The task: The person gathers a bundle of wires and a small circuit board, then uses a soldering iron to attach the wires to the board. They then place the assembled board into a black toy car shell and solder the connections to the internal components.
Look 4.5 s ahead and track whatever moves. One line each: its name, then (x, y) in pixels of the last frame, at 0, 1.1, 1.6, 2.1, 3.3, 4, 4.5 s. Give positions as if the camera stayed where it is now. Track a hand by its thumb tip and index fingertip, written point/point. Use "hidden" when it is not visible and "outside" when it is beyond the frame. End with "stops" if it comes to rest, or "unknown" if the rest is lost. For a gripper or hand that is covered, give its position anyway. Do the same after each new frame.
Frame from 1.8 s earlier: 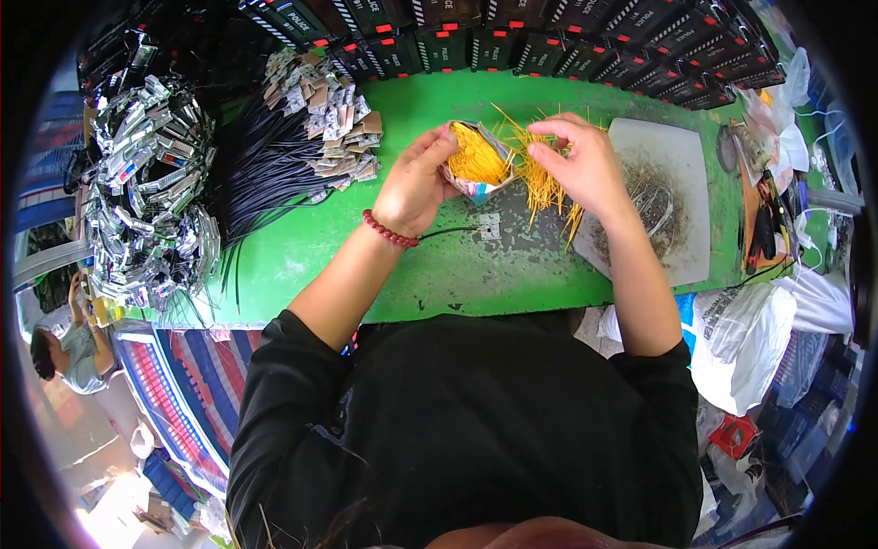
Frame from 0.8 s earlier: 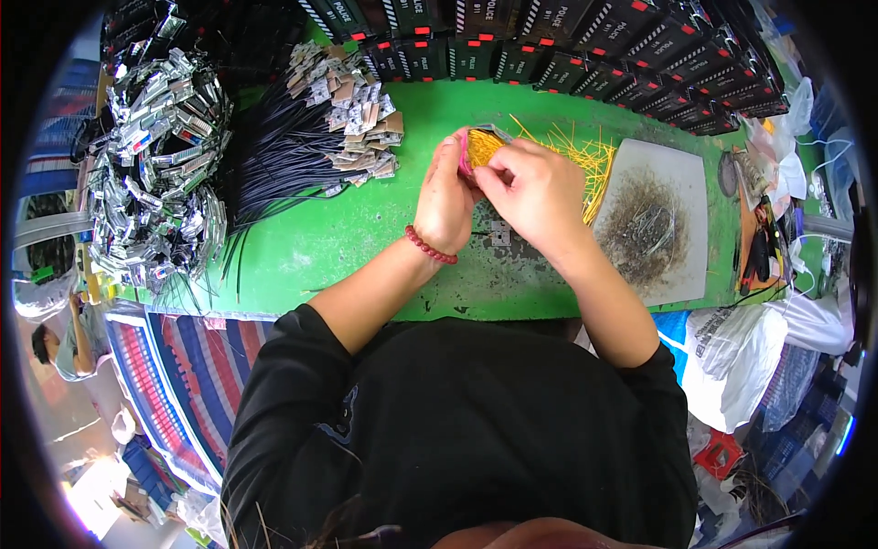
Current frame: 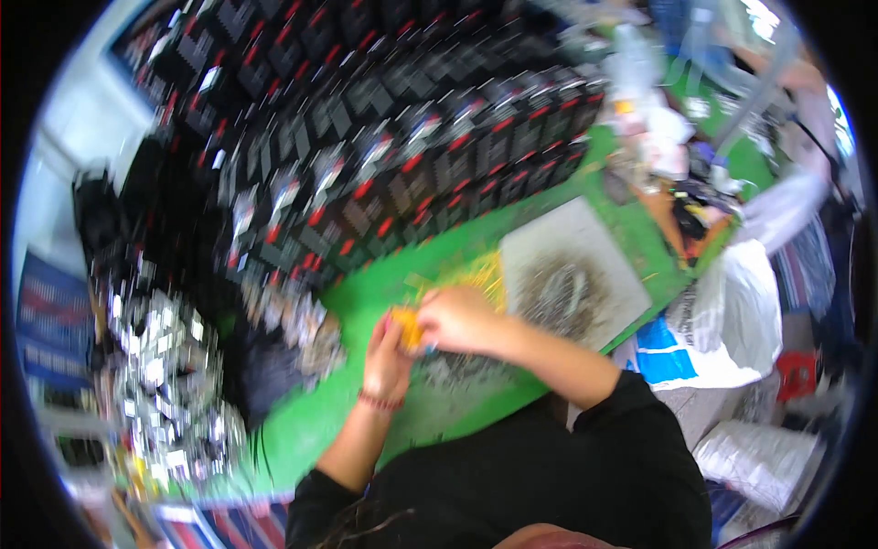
small packet of yellow wires: (407, 329) (407, 322) (401, 329) (401, 332) (391, 330) (418, 312) (631, 154)
left hand: (390, 323)/(400, 309) (370, 321)/(387, 306) (370, 327)/(379, 314) (370, 331)/(374, 317) (359, 330)/(368, 320) (394, 301)/(414, 288) (348, 305)/(360, 322)
right hand: (429, 339)/(430, 330) (446, 286)/(447, 277) (415, 299)/(419, 299) (416, 318)/(422, 313) (424, 298)/(430, 294) (457, 336)/(462, 323) (637, 181)/(643, 172)

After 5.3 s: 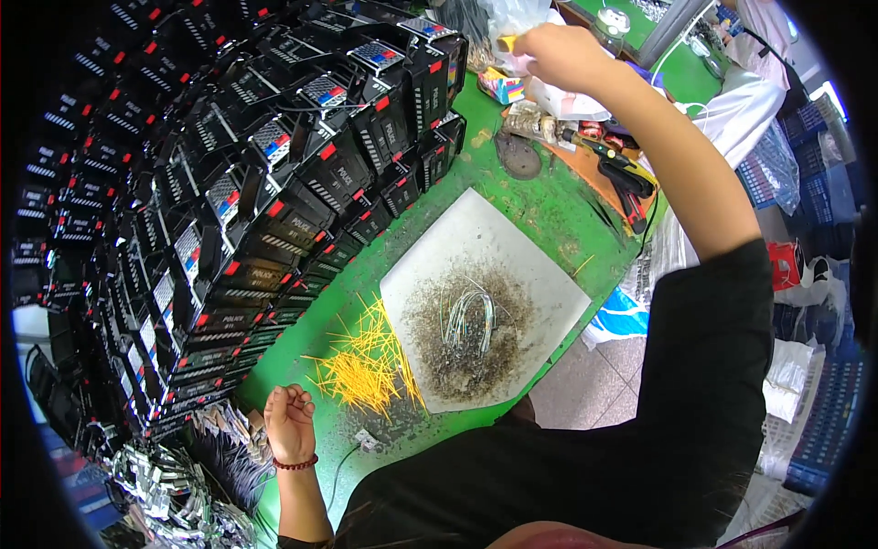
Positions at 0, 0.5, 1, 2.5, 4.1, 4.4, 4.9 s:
small circuit board with black lead: (366, 441) (366, 441) (366, 443) (362, 475) hidden (363, 478) (363, 463)
left hand: (275, 388)/(286, 393) (363, 476)/(362, 470) (348, 495)/(333, 491) (387, 548)/outside (379, 523)/(351, 507) (362, 478)/(352, 474) (349, 478)/(341, 475)
right hand: (535, 63)/(525, 52) (485, 445)/(458, 442) (371, 441)/(354, 434) (347, 470)/(341, 465) (364, 516)/(355, 511) (360, 472)/(358, 464) (438, 326)/(443, 311)

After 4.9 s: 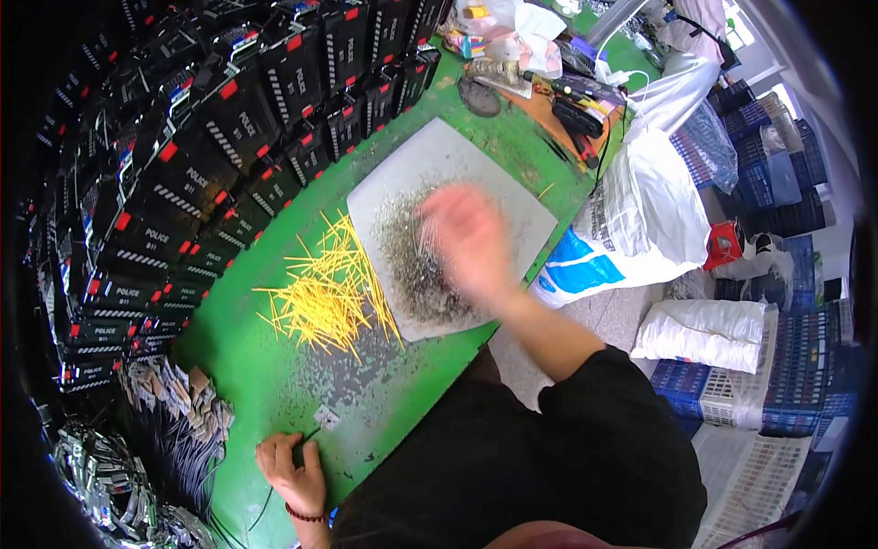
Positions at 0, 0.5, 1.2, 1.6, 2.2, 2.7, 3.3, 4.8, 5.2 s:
yellow and black soldering iron: (565, 96) (566, 90) (561, 236) (521, 243) (496, 267) (509, 238) (521, 242) (518, 256) (440, 343)
left hand: (308, 448)/(298, 443) (301, 443)/(294, 440) (290, 442)/(281, 436) (348, 451)/(335, 440) (388, 435)/(375, 425) (315, 385)/(305, 376) (323, 310)/(318, 306) (311, 432)/(306, 430) (327, 437)/(322, 439)
right hand: (425, 219)/(429, 205) (543, 70)/(544, 84) (517, 207)/(514, 192) (478, 212)/(478, 198) (445, 237)/(439, 209) (484, 226)/(486, 206) (523, 235)/(509, 229) (500, 245)/(497, 230) (450, 324)/(431, 306)

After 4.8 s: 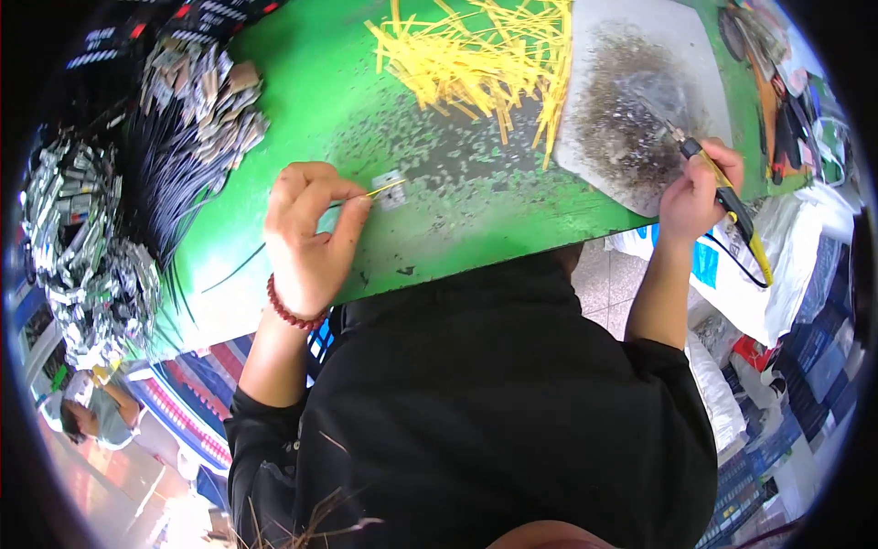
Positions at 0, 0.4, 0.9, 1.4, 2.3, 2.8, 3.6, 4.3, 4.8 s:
yellow and black soldering iron: (716, 185) (636, 191) (539, 217) (528, 226) (565, 208) (612, 188) (620, 205) (547, 215) (546, 215)
short yellow wire: (384, 188) (386, 206) (376, 213) (377, 214) hidden hidden (374, 221) stops
short yellow wire: hidden hidden hidden hidden hidden hidden (422, 41) (393, 191) (392, 193)
left hand: (356, 199)/(352, 194) (370, 218)/(362, 216) (362, 226)/(357, 226) (361, 227)/(357, 225) (392, 225)/(389, 198) (430, 125)/(431, 108) (439, 44)/(437, 37) (393, 200)/(387, 199) (389, 197)/(382, 202)
right hand: (696, 159)/(706, 144) (642, 184)/(624, 149) (506, 215)/(516, 182) (486, 223)/(499, 196) (529, 203)/(548, 171) (594, 185)/(617, 153) (598, 190)/(621, 158) (503, 212)/(509, 183) (502, 210)/(513, 188)

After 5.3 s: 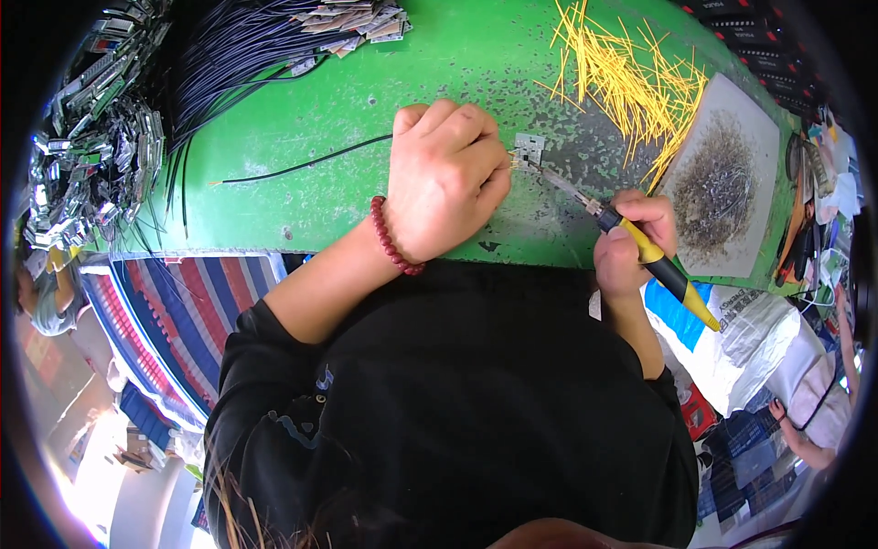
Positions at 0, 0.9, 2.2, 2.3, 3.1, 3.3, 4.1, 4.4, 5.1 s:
yellow and black soldering iron: (641, 244) (601, 178) hidden hidden hidden (841, 202) (723, 159) (681, 158) (631, 165)
short yellow wire: (513, 163) (473, 186) stops
chrome toy car part with black wires: hidden hidden hidden hidden hidden hidden (466, 67) (428, 48) (273, 69)
left hand: (495, 167)/(495, 166) (397, 108)/(396, 99) unknown
right hand: (610, 227)/(625, 211) (563, 160)/(565, 125) unknown

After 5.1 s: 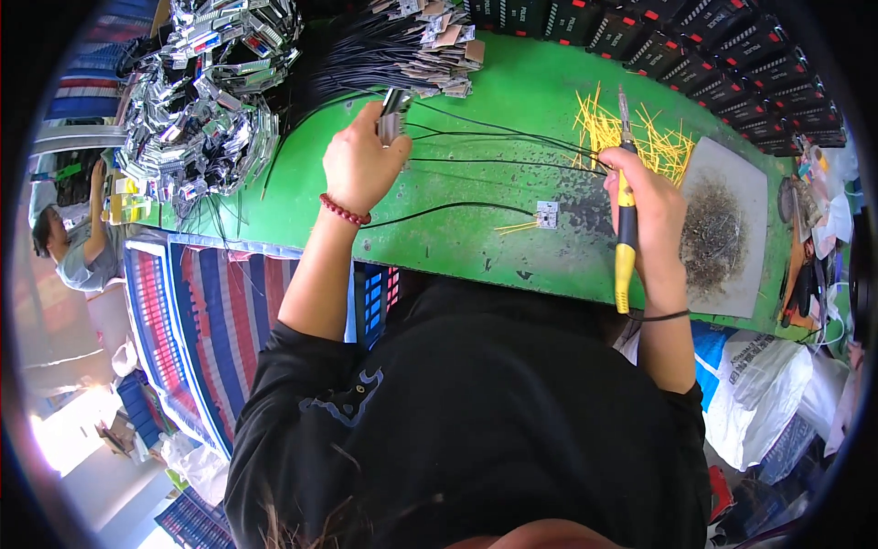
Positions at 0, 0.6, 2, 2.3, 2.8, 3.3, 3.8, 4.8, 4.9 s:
yellow and black soldering iron: (626, 206) (611, 212) (626, 235) (616, 217) (651, 264) (737, 325) (735, 316) (652, 278) (650, 274)
chrome toy car part with black wires: (392, 117) (377, 128) (377, 123) (375, 126) (381, 118) (406, 122) (410, 124) (374, 127) (374, 128)
left hand: (400, 140)/(385, 116) (545, 182)/(550, 175) (553, 203)/(553, 200) (551, 208)/(552, 203) (536, 219)/(543, 213) (538, 213)/(544, 210) (534, 214)/(540, 210) (554, 211)/(549, 209) (552, 212)/(551, 207)
right hand: (613, 184)/(605, 159) (578, 193)/(587, 168) (583, 208)/(604, 182) (572, 201)/(591, 166) (622, 246)/(631, 206) (733, 296)/(738, 295) (728, 287)/(732, 287) (626, 256)/(633, 250) (622, 256)/(631, 251)

